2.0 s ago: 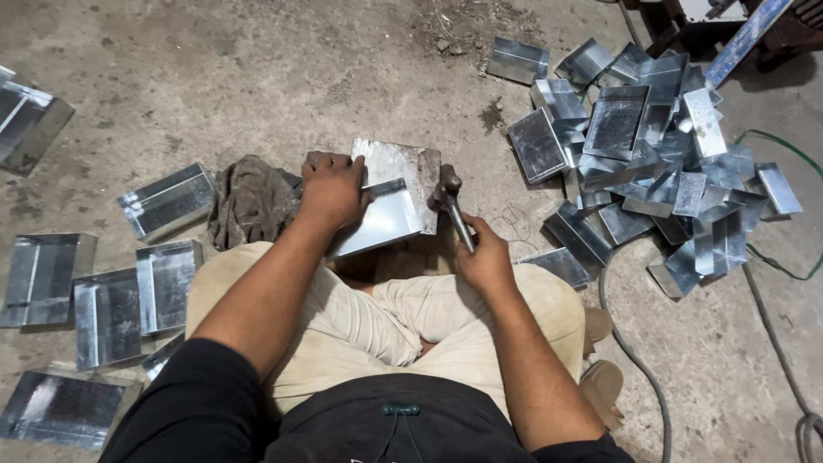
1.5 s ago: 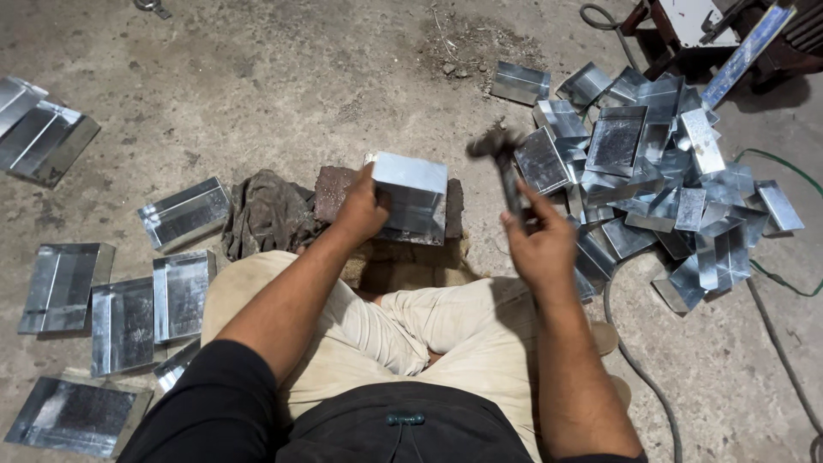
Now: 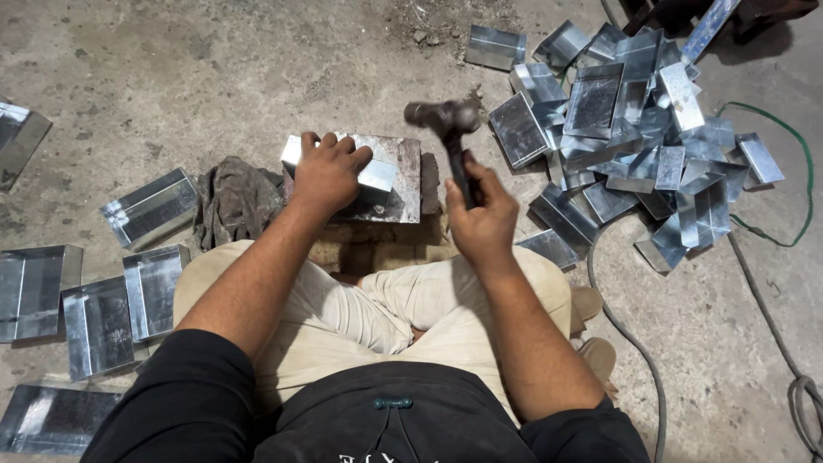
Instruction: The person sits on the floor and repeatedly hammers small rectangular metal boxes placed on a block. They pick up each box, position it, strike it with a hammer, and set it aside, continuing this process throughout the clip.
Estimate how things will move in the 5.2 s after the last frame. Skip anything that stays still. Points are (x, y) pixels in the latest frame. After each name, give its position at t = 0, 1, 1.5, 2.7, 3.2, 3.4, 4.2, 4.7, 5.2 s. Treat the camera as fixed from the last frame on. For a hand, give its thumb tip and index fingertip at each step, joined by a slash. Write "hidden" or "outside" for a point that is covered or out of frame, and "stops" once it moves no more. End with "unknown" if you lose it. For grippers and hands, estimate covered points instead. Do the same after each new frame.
ball-peen hammer: (455, 154) (386, 114) (421, 131) (437, 204) (498, 130) (584, 149) (435, 213) (432, 213) (449, 214)
rectangular sheet-metal box: (341, 174) (389, 168) (387, 166) (340, 182) (329, 191) (331, 200) (367, 149) (372, 149) (341, 177)
left hand: (347, 167)/(360, 160) (363, 170)/(359, 139) (353, 168)/(358, 135) (361, 214)/(353, 140) (347, 176)/(316, 152) (348, 182)/(315, 151) (374, 196)/(337, 113) (376, 196)/(339, 110) (368, 191)/(333, 141)
right hand: (446, 187)/(455, 166) (398, 150)/(394, 111) (424, 167)/(431, 130) (436, 221)/(442, 196) (486, 181)/(498, 155) (486, 177)/(504, 150) (433, 228)/(438, 197) (428, 230)/(435, 197) (442, 223)/(452, 199)

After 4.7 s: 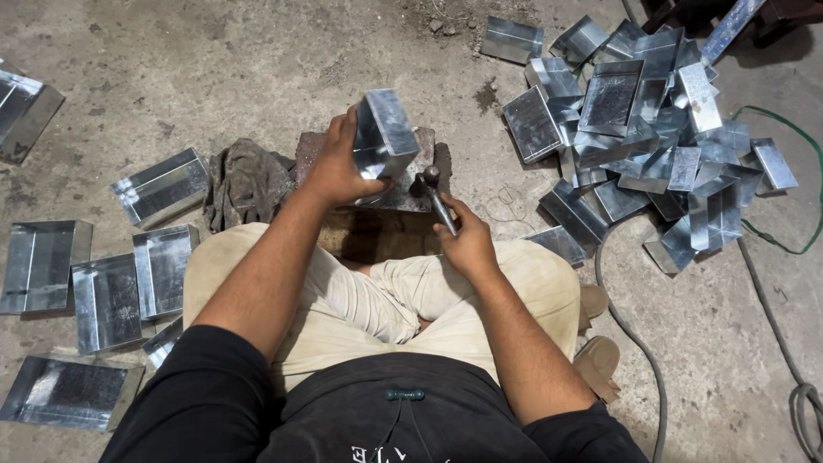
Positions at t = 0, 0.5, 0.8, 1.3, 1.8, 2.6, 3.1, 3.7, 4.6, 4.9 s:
ball-peen hammer: (441, 208) (457, 210) (461, 205) (463, 208) (464, 207) (458, 198) (513, 138) (391, 116) (419, 124) (421, 110)
rectangular sheet-metal box: (383, 141) (351, 168) (368, 171) (343, 166) (375, 164) (352, 158) (387, 148) (394, 159) stops
left hand: (385, 189)/(352, 100) (377, 184)/(344, 132) (362, 190)/(370, 136) (323, 165)/(275, 117) (373, 153)/(391, 121) (357, 144)/(360, 143) (351, 146)/(352, 125) (372, 162)/(367, 140) stops
right hand: (436, 226)/(444, 193) (450, 219)/(460, 195) (453, 216)/(464, 195) (452, 217)/(462, 194) (452, 216)/(464, 195) (449, 215)/(462, 186) (499, 173)/(523, 135) (406, 145)/(399, 104) (425, 161)/(424, 122) (440, 152)/(431, 124)

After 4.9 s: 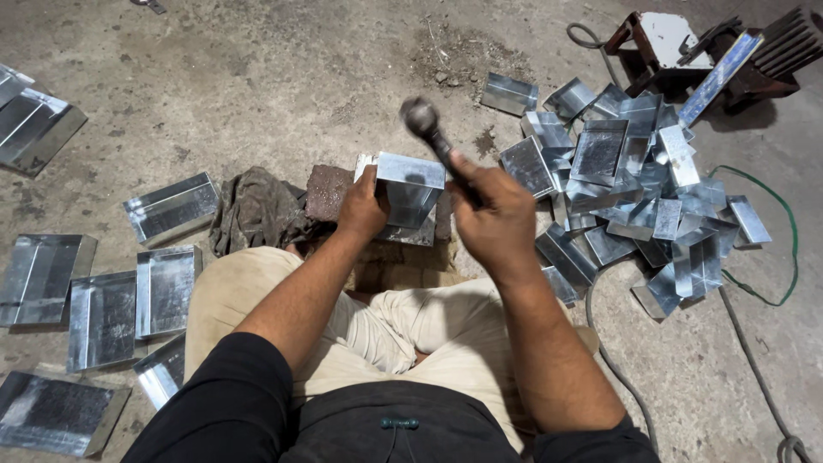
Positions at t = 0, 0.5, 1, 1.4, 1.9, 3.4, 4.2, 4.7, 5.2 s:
ball-peen hammer: (444, 152) (451, 154) (488, 218) (528, 194) (457, 209) (443, 154) (474, 225) (471, 225) (538, 180)
rectangular sheet-metal box: (410, 189) (411, 188) (410, 191) (373, 191) (370, 191) (410, 185) (366, 192) (374, 193) (354, 218)
left hand: (382, 192)/(379, 170) (382, 195)/(380, 171) (373, 193)/(381, 168) (381, 187)/(387, 185) (376, 189)/(385, 182) (380, 194)/(379, 169) (389, 188)/(369, 155) (382, 226)/(363, 160) (372, 201)/(357, 216)
right hand: (458, 189)/(452, 164) (454, 192)/(462, 164) (475, 237)/(496, 210) (513, 225)/(529, 215) (458, 228)/(466, 206) (444, 189)/(448, 156) (467, 246)/(480, 224) (468, 247)/(480, 224) (515, 219)/(525, 210)

